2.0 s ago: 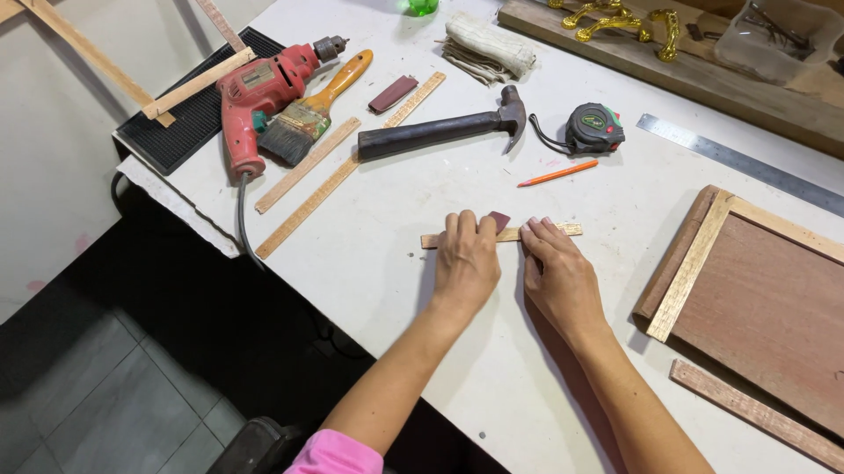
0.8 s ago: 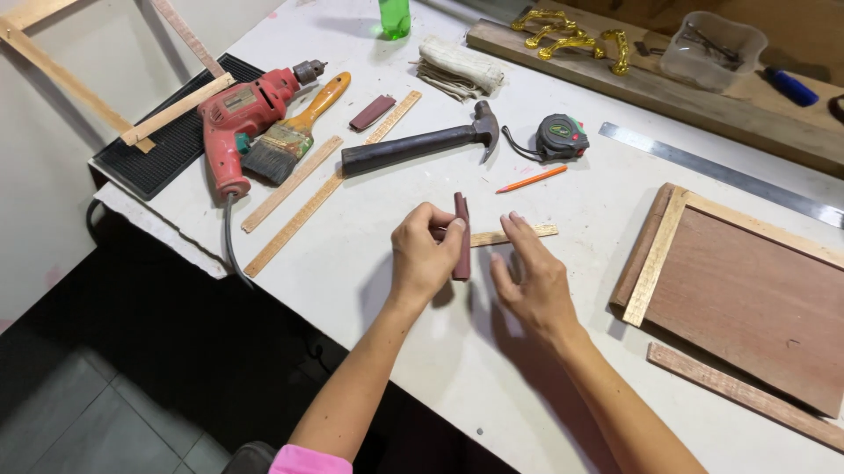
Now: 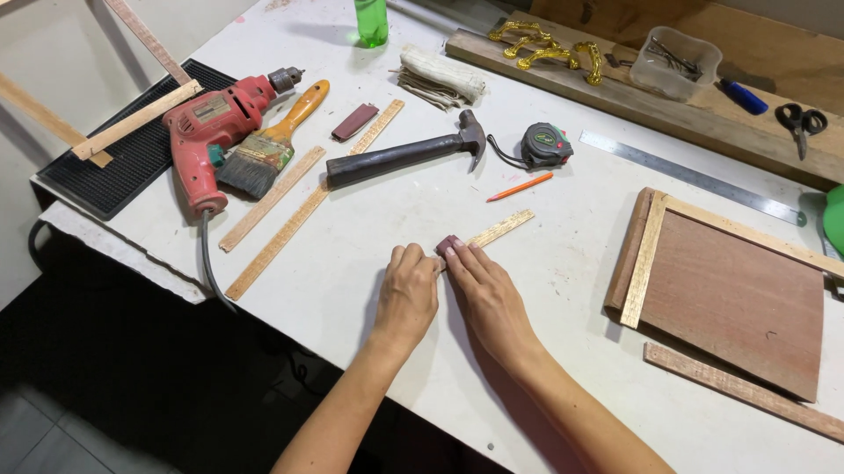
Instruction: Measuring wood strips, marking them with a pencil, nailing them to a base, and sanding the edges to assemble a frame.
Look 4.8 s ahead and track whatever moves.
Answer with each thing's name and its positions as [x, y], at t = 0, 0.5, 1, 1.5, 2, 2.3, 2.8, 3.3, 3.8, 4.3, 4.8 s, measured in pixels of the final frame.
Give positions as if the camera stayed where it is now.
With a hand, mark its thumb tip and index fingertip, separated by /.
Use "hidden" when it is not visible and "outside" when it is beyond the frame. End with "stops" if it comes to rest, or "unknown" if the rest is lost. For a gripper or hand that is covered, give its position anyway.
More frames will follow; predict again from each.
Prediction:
folded maroon sandpaper: [450, 249] [504, 213] [499, 223] [456, 237] [450, 234] [515, 220] [457, 238] [536, 223] [488, 232] [459, 239] [528, 224]
left hand: [432, 270]/[436, 266] [433, 266]/[436, 262] [430, 258]/[440, 251] [433, 255]/[440, 251] [438, 252]/[439, 249] [438, 251]/[437, 248] [444, 254]/[446, 257] [435, 253]/[441, 258] stops
right hand: [464, 285]/[450, 247] [513, 243]/[504, 208] [524, 259]/[503, 219] [478, 273]/[459, 233] [474, 276]/[452, 232] [544, 260]/[519, 217] [472, 275]/[459, 235] [562, 265]/[540, 221] [512, 270]/[488, 229] [483, 275]/[466, 234] [555, 262]/[534, 223]

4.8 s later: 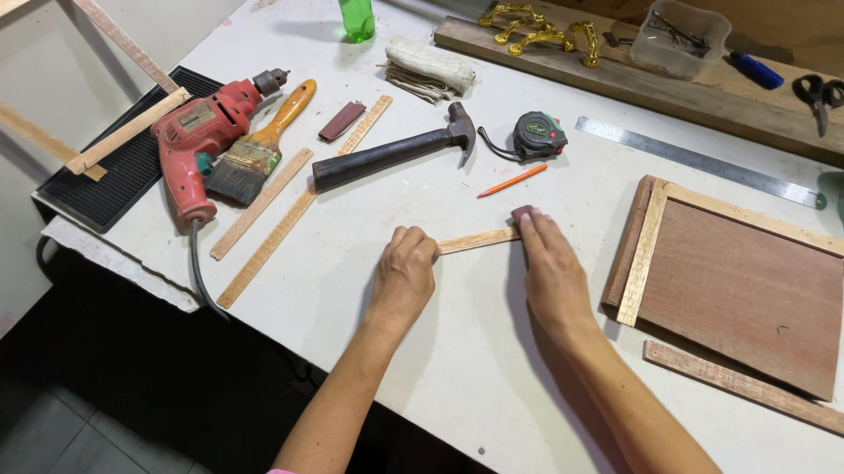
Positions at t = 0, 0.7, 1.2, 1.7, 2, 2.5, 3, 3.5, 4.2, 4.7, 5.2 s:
folded maroon sandpaper: [524, 216] [519, 218] [509, 223] [455, 234] [473, 238] [416, 238] [443, 221] [463, 225] [450, 218] [477, 235] [485, 246]
left hand: [428, 252]/[434, 258] [429, 251]/[435, 258] [427, 252]/[432, 259] [466, 238]/[454, 216] [471, 251]/[471, 235] [415, 249]/[419, 239] [429, 230]/[438, 223] [448, 234]/[462, 227] [436, 226]/[448, 219] [465, 241]/[475, 235] [470, 248]/[476, 241]
right hand: [553, 255]/[530, 215] [547, 258]/[524, 216] [536, 260]/[513, 220] [501, 254]/[483, 230] [500, 266]/[486, 238] [496, 251]/[492, 239] [496, 264]/[490, 252] stops

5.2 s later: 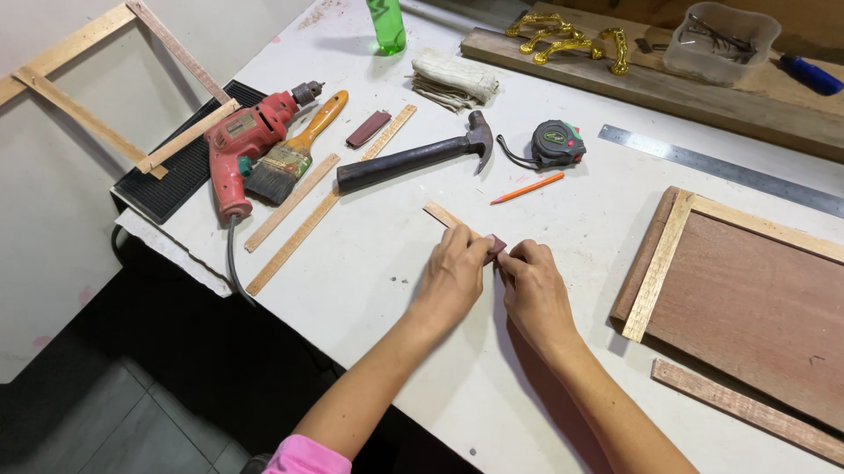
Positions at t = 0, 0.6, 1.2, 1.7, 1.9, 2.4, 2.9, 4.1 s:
short light wood strip: [476, 241] [473, 245] [470, 248] [471, 246] [472, 247] [471, 246] [472, 253] [420, 217]
folded maroon sandpaper: [492, 248] [440, 209] [432, 206] [437, 223] [440, 224] [430, 219] [463, 257] [427, 286]
left hand: [476, 248]/[484, 242] [431, 216]/[438, 205] [422, 213]/[428, 201] [435, 228]/[437, 227] [432, 224]/[433, 222] [423, 226]/[422, 217] [460, 272]/[464, 244] [385, 241]/[385, 237]
right hand: [505, 270]/[496, 258] [503, 271]/[495, 244] [507, 272]/[491, 249] [504, 273]/[497, 257] [505, 272]/[498, 258] [506, 273]/[498, 259] [498, 270]/[498, 261] [440, 221]/[417, 212]

